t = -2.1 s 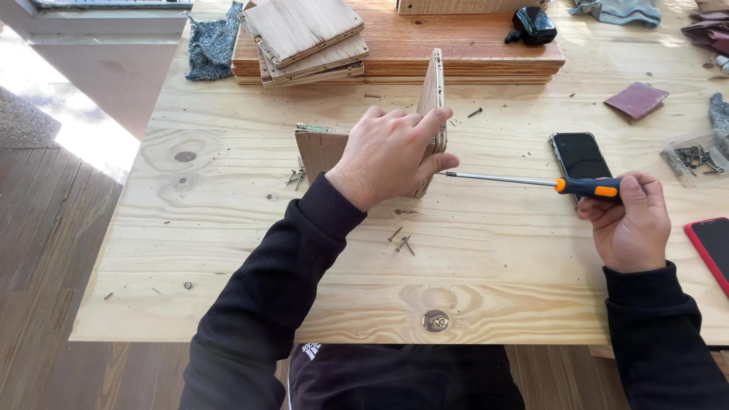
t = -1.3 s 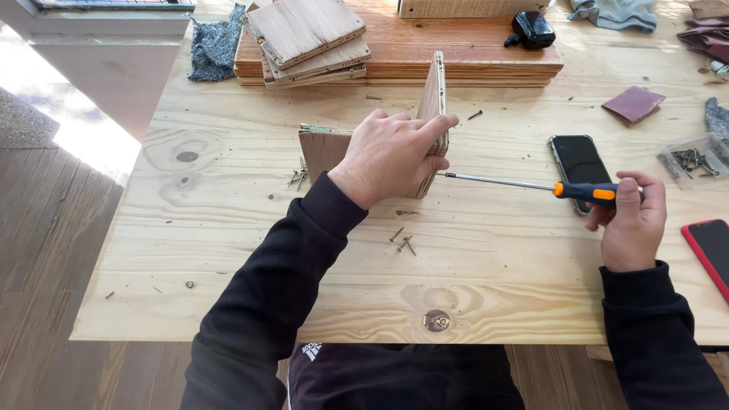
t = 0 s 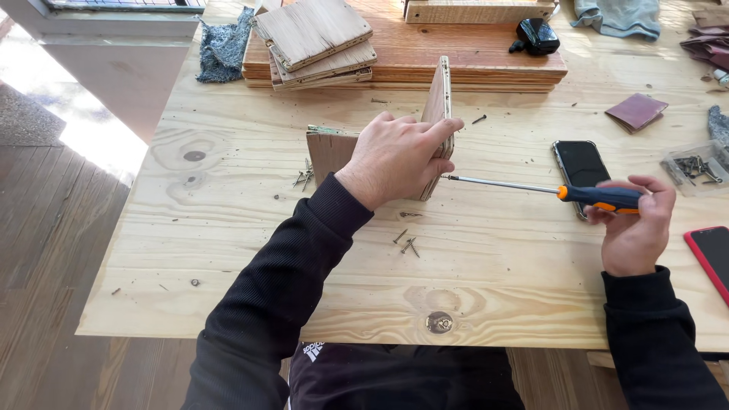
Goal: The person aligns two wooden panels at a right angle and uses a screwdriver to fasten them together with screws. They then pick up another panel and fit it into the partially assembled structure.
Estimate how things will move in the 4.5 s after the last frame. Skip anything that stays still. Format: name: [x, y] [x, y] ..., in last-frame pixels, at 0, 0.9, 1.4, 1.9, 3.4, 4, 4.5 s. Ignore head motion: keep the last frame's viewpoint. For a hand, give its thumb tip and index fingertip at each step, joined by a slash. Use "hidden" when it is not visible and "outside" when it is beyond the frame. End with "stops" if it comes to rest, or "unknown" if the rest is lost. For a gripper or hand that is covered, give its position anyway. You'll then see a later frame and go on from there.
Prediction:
right hand: [644, 201]/[638, 183] [630, 194]/[640, 181] [630, 207]/[639, 188] [643, 161]/[640, 166] [629, 185]/[618, 185] [649, 183]/[618, 182] [620, 193]/[626, 181]

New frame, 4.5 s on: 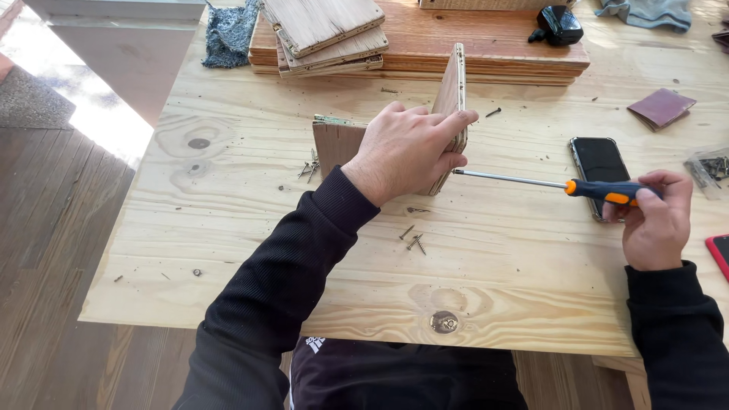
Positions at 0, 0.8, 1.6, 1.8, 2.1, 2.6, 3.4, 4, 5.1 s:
right hand: [642, 193]/[649, 181] [648, 188]/[644, 179] [650, 187]/[638, 179] [639, 189]/[646, 172] [647, 182]/[638, 176] [639, 187]/[638, 177] [635, 189]/[634, 180] [642, 189]/[638, 184] [630, 184]/[629, 187]

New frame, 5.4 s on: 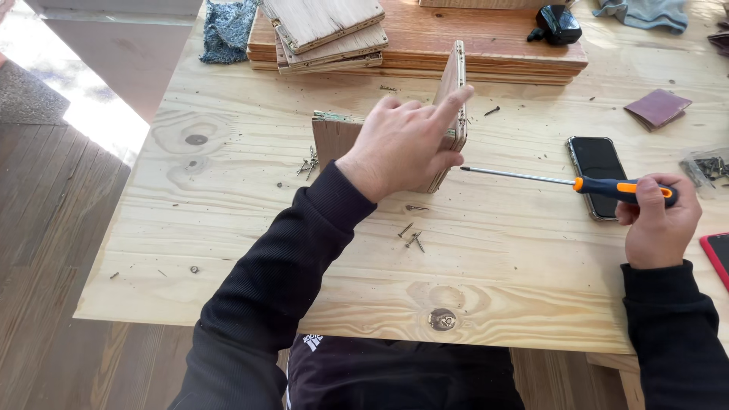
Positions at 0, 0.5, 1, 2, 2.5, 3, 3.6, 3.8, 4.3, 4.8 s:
L-shaped assembly of two plywood panels: [448, 134] [441, 133] [442, 129] [458, 118] stops
left hand: [464, 163]/[468, 86] [415, 152]/[387, 140] [427, 180]/[411, 131] [310, 41]/[299, 21] [308, 67]/[300, 33] [306, 64]/[286, 50] [301, 56]/[287, 52] [314, 63]/[292, 45] [284, 65]/[297, 51] [283, 62]/[293, 36]
right hand: [648, 177]/[649, 183] [645, 178]/[639, 188] [644, 180]/[636, 190] [638, 173]/[637, 183] stops

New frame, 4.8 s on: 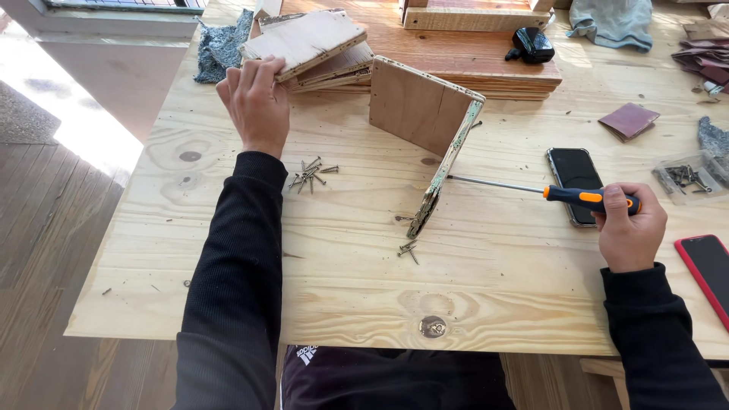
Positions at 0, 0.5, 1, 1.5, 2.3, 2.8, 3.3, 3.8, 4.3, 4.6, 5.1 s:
blue and orange screwdriver: [543, 192] [543, 193] [544, 194] [544, 198] [528, 186] [495, 205] [511, 224] stops
L-shaped assembly of two plywood panels: [442, 134] [442, 134] [442, 134] [442, 134] [442, 134] [442, 134] [442, 134] [458, 126] [460, 123] [461, 121] [463, 118]
square plywood panel: [303, 41] [287, 43] [311, 57] [326, 57] [283, 44] [336, 61] [358, 46] [377, 52] [492, 107] [502, 116] [666, 182]
left hand: [274, 86]/[284, 62] outside/[236, 19] [224, 2]/[241, 31] [235, 24]/[244, 29] [212, 12]/[227, 5] [251, 9]/[268, 19] [239, 9]/[259, 11] [257, 16]/[275, 16] [371, 61]/[384, 64] [386, 77]/[399, 76] [482, 157]/[487, 153]
right hand: [614, 183]/[608, 192] [613, 186]/[608, 194] [603, 189]/[609, 192] [600, 199]/[604, 192] [559, 214]/[565, 194] [514, 245]/[512, 210] [409, 229]/[448, 156] [491, 173]/[519, 129] [444, 216]/[460, 195] [447, 221]/[454, 182] [601, 212]/[650, 213]

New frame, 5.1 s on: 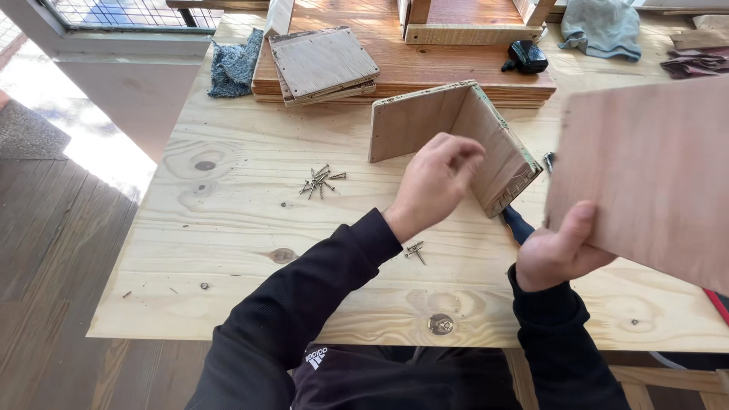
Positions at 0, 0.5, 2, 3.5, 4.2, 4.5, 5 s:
L-shaped assembly of two plywood panels: [461, 123] [461, 123] [424, 104] [415, 124] [385, 136] [382, 136] [375, 131]
square plywood panel: [649, 177] [646, 169] [449, 166] [460, 177] [468, 145] [478, 135] [439, 114]
left hand: [479, 158]/[483, 155] [509, 181]/[506, 176] [380, 118]/[367, 110] [408, 201]/[413, 175] [468, 217]/[441, 176] [472, 208]/[454, 171] [470, 177]/[453, 148]
right hand: [592, 207]/[637, 207] [584, 203]/[631, 198] [471, 190]/[490, 167] [519, 126]/[508, 141] [488, 120]/[503, 95] [502, 137]/[493, 112] [465, 170]/[453, 141]

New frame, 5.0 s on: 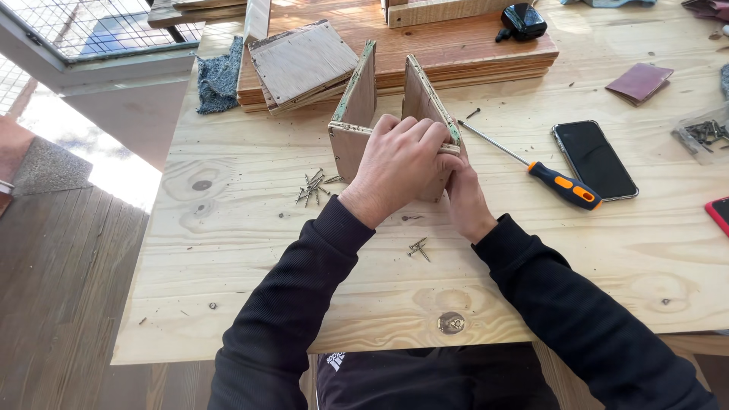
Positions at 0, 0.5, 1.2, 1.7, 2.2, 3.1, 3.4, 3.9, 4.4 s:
L-shaped assembly of two plywood panels: [354, 134] [355, 137] [355, 141] [359, 141] [377, 149] [393, 145] [390, 139] [390, 139] [395, 162]
square plywood panel: [427, 102] [432, 98] [416, 95] [402, 94] [429, 98] [487, 57] [473, 57] [519, 75] [520, 65]
left hand: [462, 170]/[441, 140] [470, 163]/[444, 141] [435, 128]/[407, 119] [403, 127]/[420, 105] [429, 146]/[427, 153] [459, 144]/[449, 74] [457, 151]/[463, 106] [494, 180]/[511, 124] [424, 169]/[411, 151]
right hand: [461, 159]/[446, 128] [437, 177]/[438, 170] [436, 166]/[440, 162] [443, 163]/[436, 151] [494, 120]/[457, 117] [539, 108]/[536, 86] [523, 113]/[528, 79] [495, 138]/[545, 81] [513, 112]/[487, 112]

